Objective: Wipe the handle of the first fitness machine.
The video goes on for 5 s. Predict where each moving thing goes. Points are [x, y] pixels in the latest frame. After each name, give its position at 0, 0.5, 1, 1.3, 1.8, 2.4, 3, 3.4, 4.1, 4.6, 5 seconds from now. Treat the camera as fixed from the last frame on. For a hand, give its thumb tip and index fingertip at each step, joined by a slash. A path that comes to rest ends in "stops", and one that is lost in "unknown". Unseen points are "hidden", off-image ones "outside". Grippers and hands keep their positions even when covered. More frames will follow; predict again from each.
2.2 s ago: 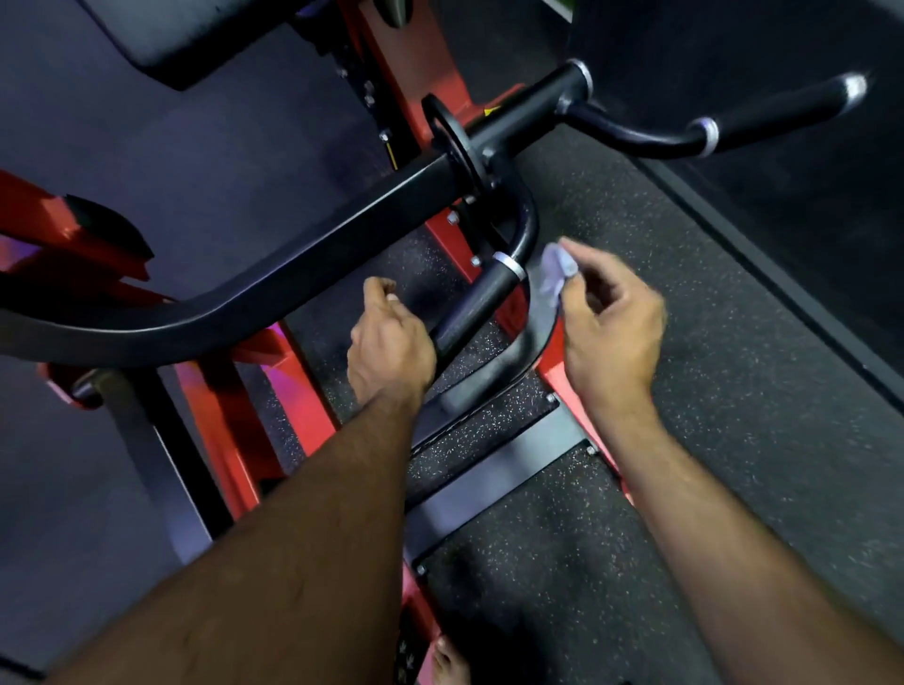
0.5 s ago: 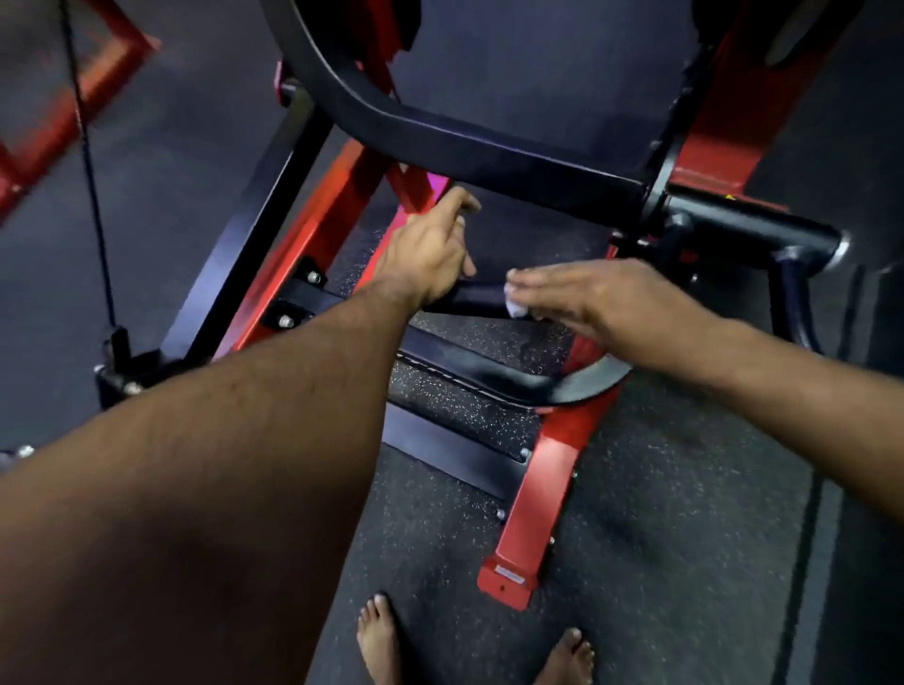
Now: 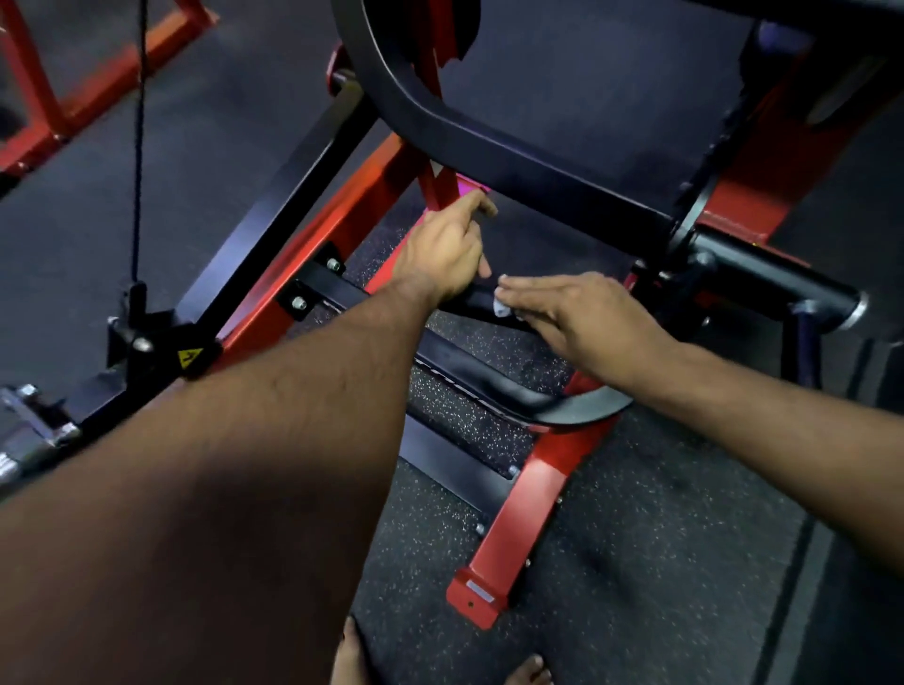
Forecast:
small white wipe: [501, 304] [468, 296] [474, 300] [452, 278] [456, 272] [470, 276] [484, 280] [495, 306] [835, 577] outside outside
left hand: [465, 228]/[495, 212] [428, 271]/[446, 251] [426, 272]/[444, 249] [424, 267]/[439, 234] [423, 266]/[434, 215] [424, 261]/[436, 213] [425, 262]/[441, 211] [423, 258]/[438, 210] [747, 472]/[835, 409] [856, 509]/[877, 484] [836, 500]/[845, 480]
right hand: [521, 319]/[495, 296] [482, 297]/[459, 294] [505, 308]/[466, 294] [457, 273]/[437, 275] [466, 275]/[455, 294] [472, 289]/[462, 320] [496, 276]/[510, 294] [511, 319]/[495, 296] [850, 595]/[859, 551] outside outside

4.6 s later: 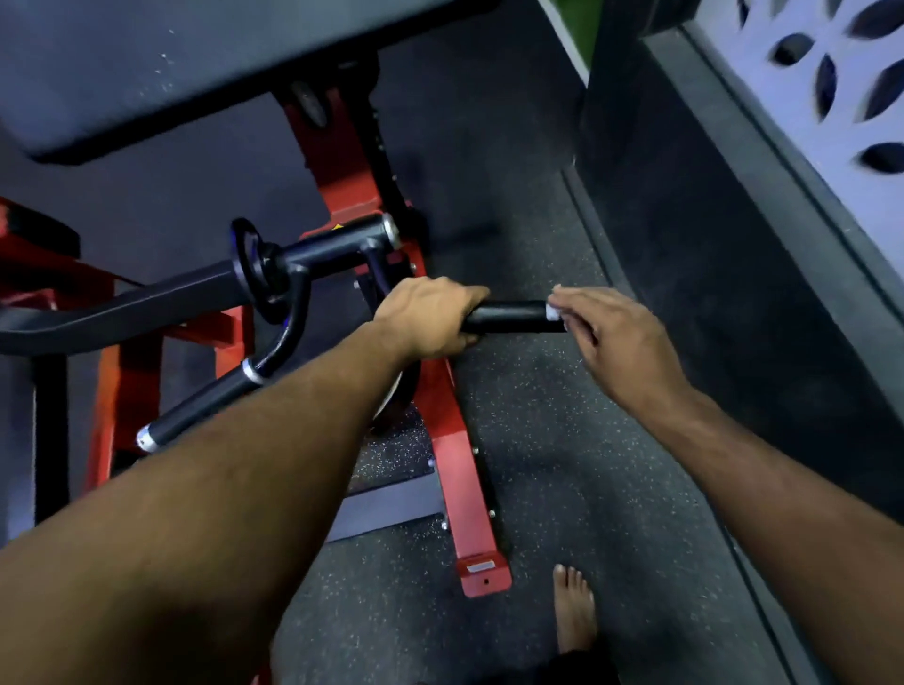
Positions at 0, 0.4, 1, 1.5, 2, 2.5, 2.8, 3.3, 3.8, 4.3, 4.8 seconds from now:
small white wipe: [554, 309] [552, 309] [557, 312] [525, 317] [543, 311] [524, 296] [527, 297] [533, 300] [539, 303] [562, 320] [566, 337]
left hand: [478, 330]/[474, 307] [468, 335]/[461, 320] [470, 339]/[452, 327] [473, 337]/[456, 321] stops
right hand: [568, 319]/[553, 299] [569, 324]/[557, 296] [556, 314]/[554, 305] [538, 310]/[545, 295] [549, 313]/[557, 300] [500, 339]/[533, 299] [510, 268]/[548, 312] [501, 265]/[550, 321] [547, 319]/[549, 290] [565, 338]/[571, 310] [549, 343]/[564, 330]

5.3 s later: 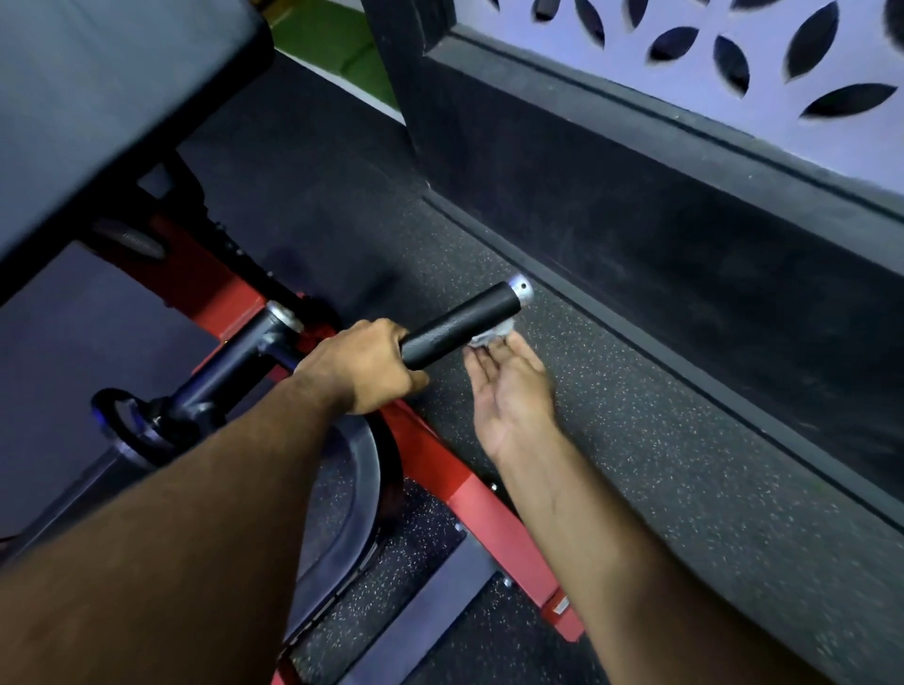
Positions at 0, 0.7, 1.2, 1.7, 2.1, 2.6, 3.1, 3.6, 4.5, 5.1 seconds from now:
small white wipe: [493, 333] [496, 332] [466, 298] [550, 299] [508, 298] [459, 297] [454, 320] [453, 304] [425, 320] [444, 334]
right hand: [486, 353]/[484, 326] [543, 303]/[487, 294] [547, 274]/[492, 266] [573, 302]/[566, 275] [450, 286]/[487, 312] [461, 290]/[475, 312] [481, 329]/[452, 305] [458, 292]/[450, 300] [431, 315]/[412, 320] [465, 326]/[437, 325]

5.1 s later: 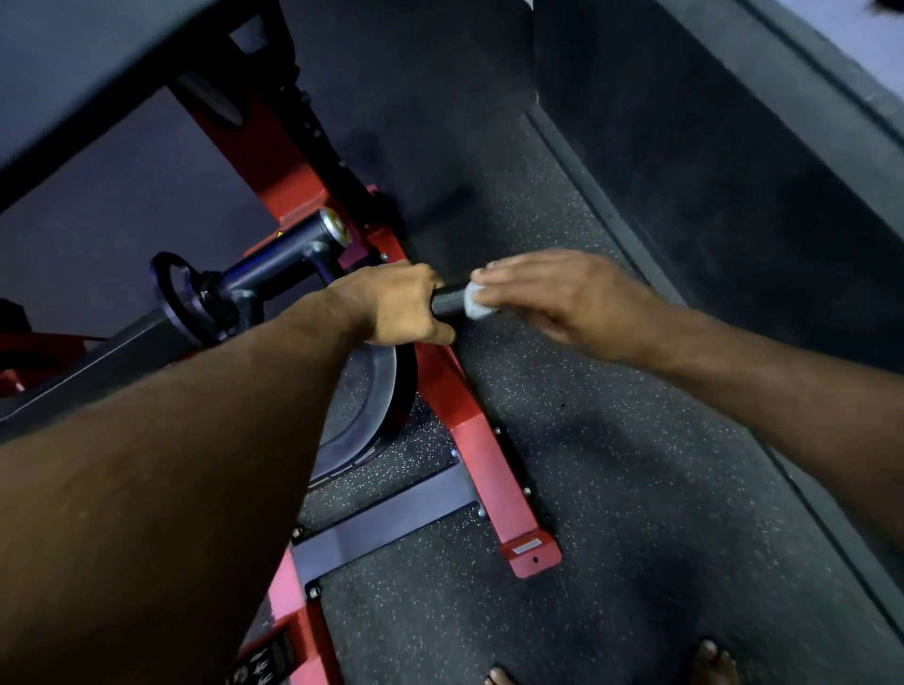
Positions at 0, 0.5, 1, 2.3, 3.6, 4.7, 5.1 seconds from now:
small white wipe: [477, 301] [489, 282] [474, 278] [522, 292] [445, 334] [543, 308] [535, 265]
left hand: [448, 335]/[420, 317] [448, 338]/[423, 321] [449, 334]/[453, 324] [447, 277]/[436, 302] [455, 269]/[490, 253] stops
right hand: [501, 301]/[474, 289] [509, 288]/[489, 270] [485, 283]/[483, 273] [514, 305]/[523, 291] [434, 337]/[442, 316] [532, 314]/[535, 286] [550, 305]/[554, 272]

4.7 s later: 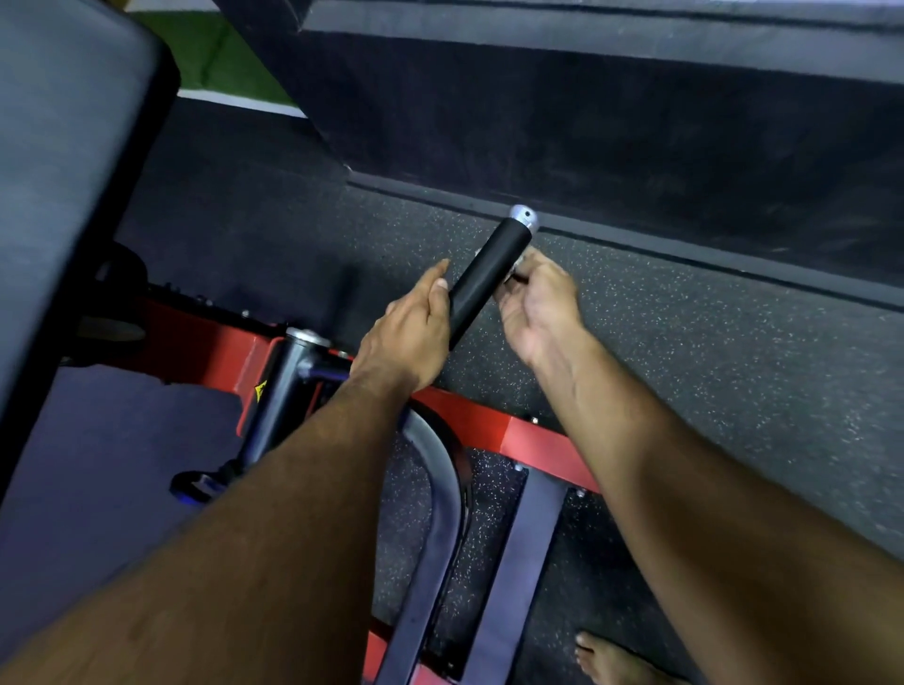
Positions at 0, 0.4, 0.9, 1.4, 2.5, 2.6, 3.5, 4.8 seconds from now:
small white wipe: [518, 263] [487, 238] [471, 329] [531, 250] [458, 276] [453, 283] [492, 235] hidden
left hand: [439, 279]/[445, 257] [446, 278]/[447, 250] [436, 282]/[443, 258] [449, 274]/[455, 249] [439, 287]/[432, 231] [446, 289]/[433, 228] [443, 277]/[455, 285] [390, 312]/[379, 270]
right hand: [513, 275]/[501, 252] [521, 257]/[505, 232] [471, 331]/[460, 320] [526, 262]/[518, 242] [518, 267]/[451, 272] [514, 279]/[446, 281] [510, 239]/[497, 223] [470, 240]/[485, 243]

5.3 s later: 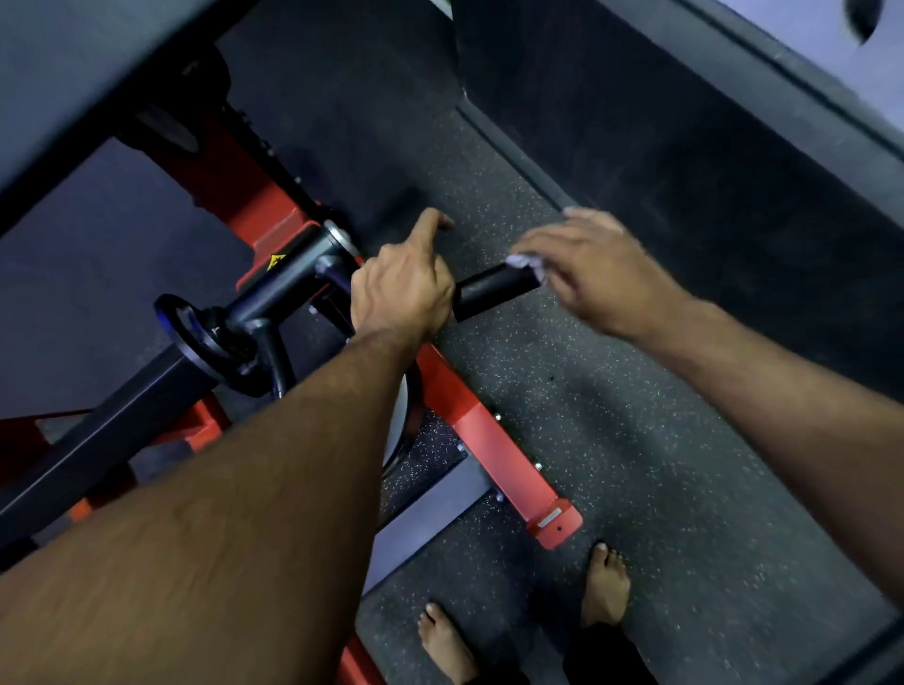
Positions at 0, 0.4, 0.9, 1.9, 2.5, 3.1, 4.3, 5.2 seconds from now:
small white wipe: [527, 264] [460, 292] [480, 282] [488, 269] [551, 293] [471, 319] hidden [479, 326]
left hand: [426, 258]/[440, 224] [431, 261]/[448, 242] [438, 266]/[455, 257] [436, 261]/[456, 234] [438, 262]/[460, 226] [438, 260]/[459, 225] [442, 256]/[458, 230] [435, 258]/[449, 227]
right hand: [534, 268]/[515, 262] [471, 296]/[456, 281] [478, 308]/[472, 281] [513, 303]/[501, 268] [556, 296]/[554, 280] [460, 326]/[448, 311] [461, 294]/[462, 272] [474, 329]/[481, 313]

